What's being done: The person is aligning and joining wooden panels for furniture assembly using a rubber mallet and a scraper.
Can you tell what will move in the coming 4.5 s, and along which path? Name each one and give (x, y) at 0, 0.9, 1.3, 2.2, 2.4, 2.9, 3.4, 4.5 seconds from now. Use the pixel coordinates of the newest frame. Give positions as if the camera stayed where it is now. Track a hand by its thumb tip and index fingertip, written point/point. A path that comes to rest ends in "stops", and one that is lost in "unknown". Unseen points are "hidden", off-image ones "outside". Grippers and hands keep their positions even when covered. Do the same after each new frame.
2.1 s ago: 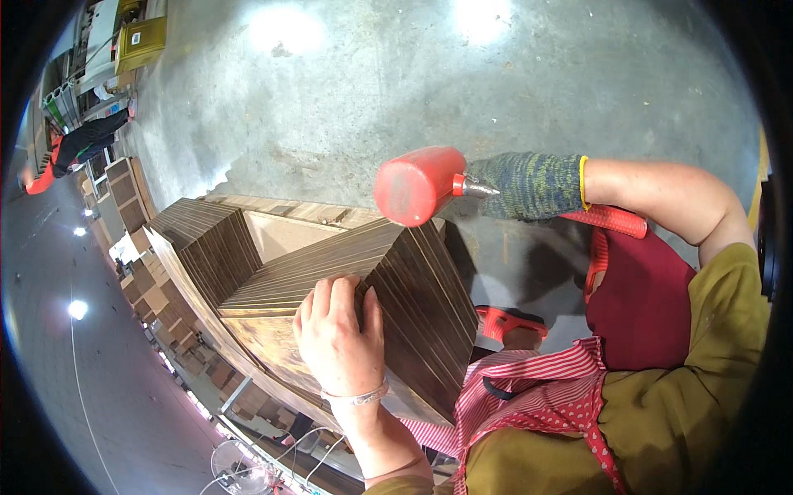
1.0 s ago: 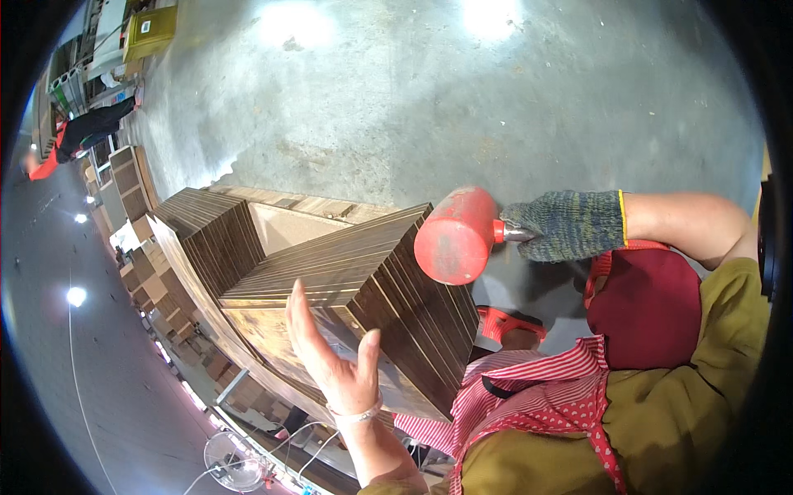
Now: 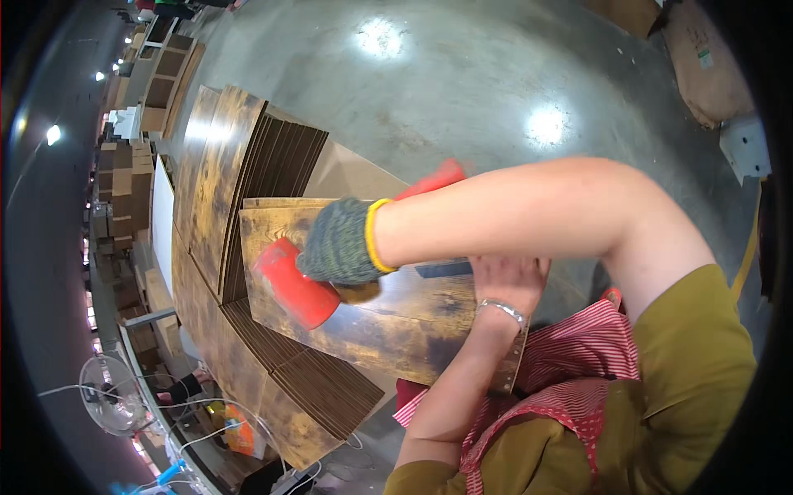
flat metal scraper blade: (446, 270) (446, 270) (449, 231) (521, 182) (516, 203) (522, 206) (530, 179) (442, 194)
left hand: (543, 245)/(525, 228) (280, 352)/(290, 345) (291, 335)/(298, 324) (495, 281)/(469, 236) (519, 246)/(500, 206) (517, 240)/(508, 215) (514, 244)/(512, 213) (330, 353)/(312, 357)
right hand: (335, 272)/(328, 264) (464, 278)/(460, 218) (461, 268)/(464, 214) (530, 181)/(523, 197) (524, 205)/(518, 221) (523, 227)/(517, 226) (532, 193)/(523, 204) (459, 202)/(455, 197)

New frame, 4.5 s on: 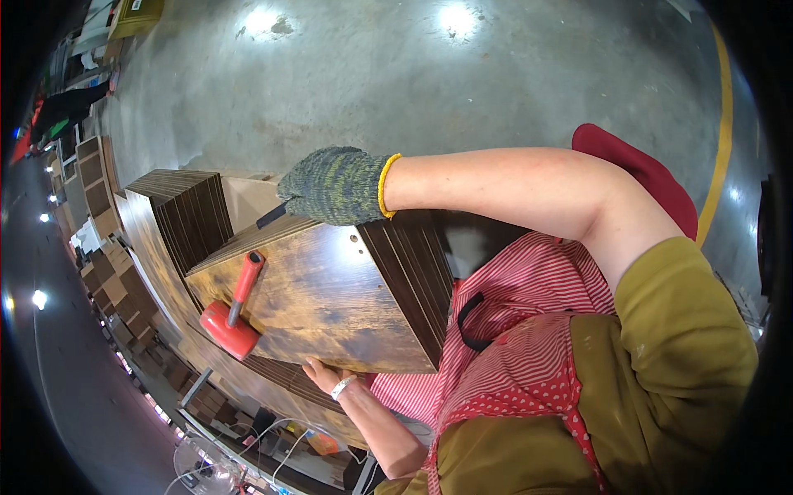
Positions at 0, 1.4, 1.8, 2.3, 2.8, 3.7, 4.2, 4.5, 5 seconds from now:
flat metal scraper blade: (274, 215) (406, 156) (410, 163) (410, 161) (409, 162) (384, 189) (385, 183) (382, 187) (370, 191)
left hand: (307, 356)/(301, 362) (347, 215)/(344, 201) (339, 244)/(306, 219) (345, 244)/(309, 221) (342, 246)/(302, 224) (335, 248)/(301, 222) (340, 238)/(291, 211) (337, 239)/(288, 213) (331, 238)/(282, 216)
right hand: (296, 211)/(301, 200) (413, 174)/(418, 175) (414, 175)/(406, 157) (412, 171)/(415, 170) (413, 175)/(418, 173) (397, 199)/(388, 192) (394, 192)/(388, 182) (390, 201)/(378, 187) (388, 225)/(381, 207)

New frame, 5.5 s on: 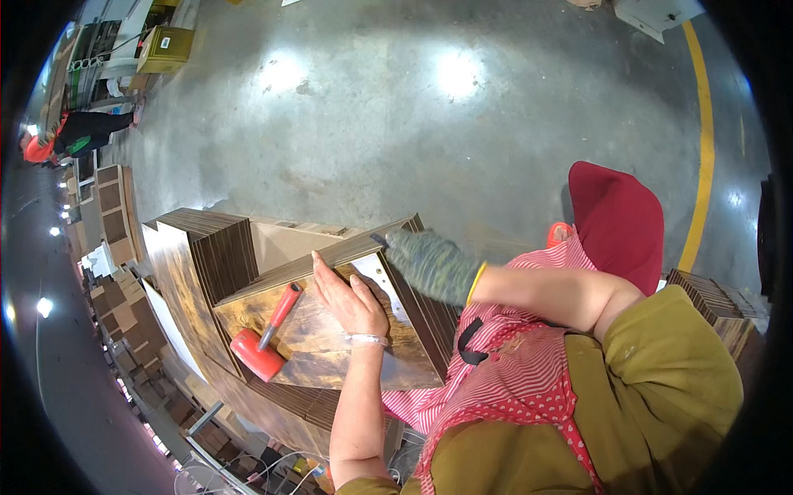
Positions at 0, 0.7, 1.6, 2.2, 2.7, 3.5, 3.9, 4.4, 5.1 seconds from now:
flat metal scraper blade: (382, 240) (376, 240) (375, 247) (375, 250) (385, 239) (412, 215) (413, 211) (385, 253) (419, 212)
right hand: (399, 268)/(384, 248) (398, 273)/(371, 235) (396, 272)/(379, 249) (398, 273)/(378, 251) (404, 259)/(385, 241) (420, 225)/(411, 222) (417, 227)/(407, 221) (415, 255)/(398, 238) (432, 229)/(416, 208)

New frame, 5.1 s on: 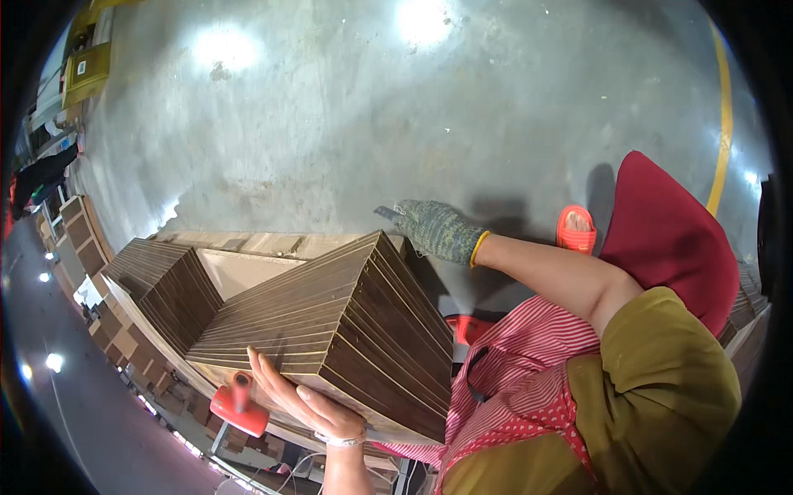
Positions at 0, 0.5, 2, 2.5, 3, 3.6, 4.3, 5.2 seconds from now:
flat metal scraper blade: (389, 214) (355, 255) (379, 218) (335, 299) (343, 296) (322, 325) (358, 278) (367, 247)
right hand: (410, 235)/(384, 208) (373, 274)/(363, 257) (389, 235)/(383, 223) (378, 305)/(350, 292) (371, 331)/(356, 305) (368, 352)/(317, 329) (377, 303)/(355, 278) (382, 267)/(365, 252)

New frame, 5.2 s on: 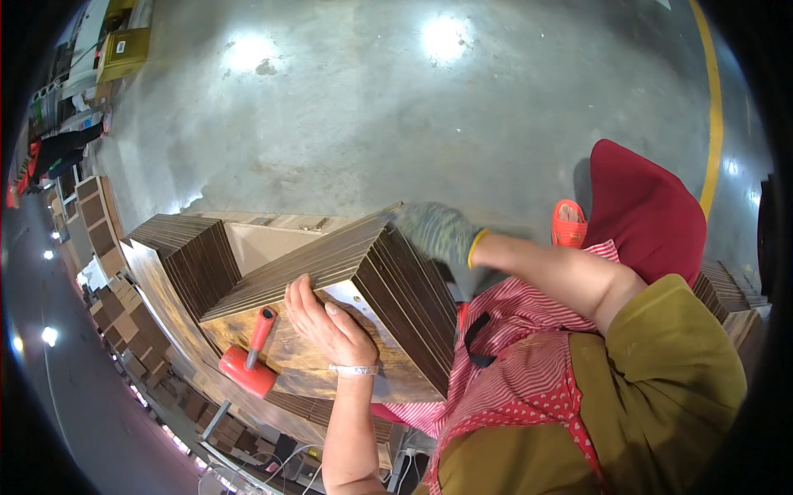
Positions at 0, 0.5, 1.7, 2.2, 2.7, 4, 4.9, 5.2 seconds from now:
flat metal scraper blade: (389, 217) (383, 224) (408, 182) (465, 148) (460, 148) (470, 145) (467, 182) (353, 249)
left hand: (332, 305)/(306, 280) (330, 309)/(304, 285) (337, 315)/(303, 286) (368, 296)/(351, 270) (399, 307)/(372, 246) (404, 237)/(384, 210) (342, 278)/(336, 281) (360, 281)/(336, 268)
right hand: (400, 233)/(386, 221) (408, 243)/(385, 224) (426, 191)/(419, 180) (485, 166)/(487, 164) (488, 176)/(482, 165) (484, 160)/(489, 166) (485, 199)/(477, 190) (398, 287)/(368, 250)

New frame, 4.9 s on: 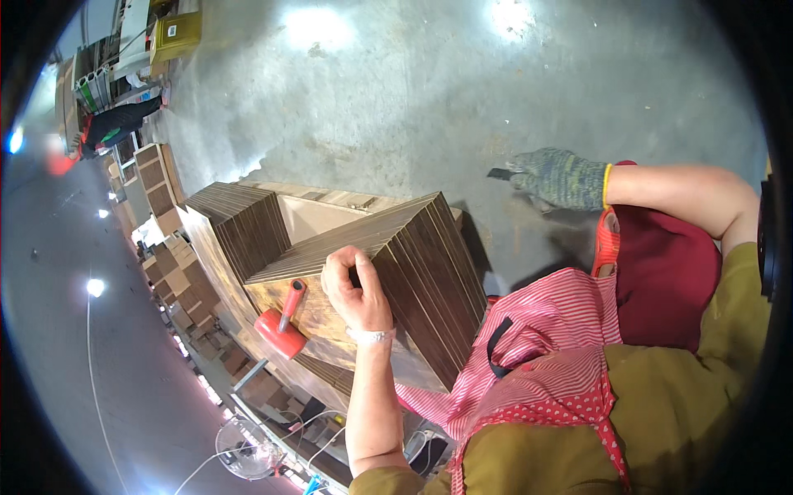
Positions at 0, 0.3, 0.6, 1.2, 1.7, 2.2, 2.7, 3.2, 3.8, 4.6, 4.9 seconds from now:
flat metal scraper blade: (502, 174) (376, 232) (395, 222) (380, 242) (387, 228) (368, 248) (371, 244) (369, 245) (375, 241) (383, 236) (384, 222)
left hand: (366, 257)/(361, 259) (383, 261)/(363, 247) (385, 252)/(368, 242) (376, 246)/(372, 240) (369, 248)/(371, 240) (365, 255)/(368, 242) (380, 247)/(367, 246) (355, 250)/(333, 237) (353, 251)/(330, 238) (369, 251)/(321, 231) (365, 249)/(317, 231)
right hand: (518, 194)/(512, 184) (412, 273)/(391, 233) (400, 233)/(399, 234) (399, 271)/(388, 253) (408, 261)/(392, 237) (391, 283)/(377, 264) (395, 276)/(380, 255) (387, 278)/(369, 254) (398, 272)/(379, 247) (403, 268)/(388, 243) (406, 265)/(396, 244)

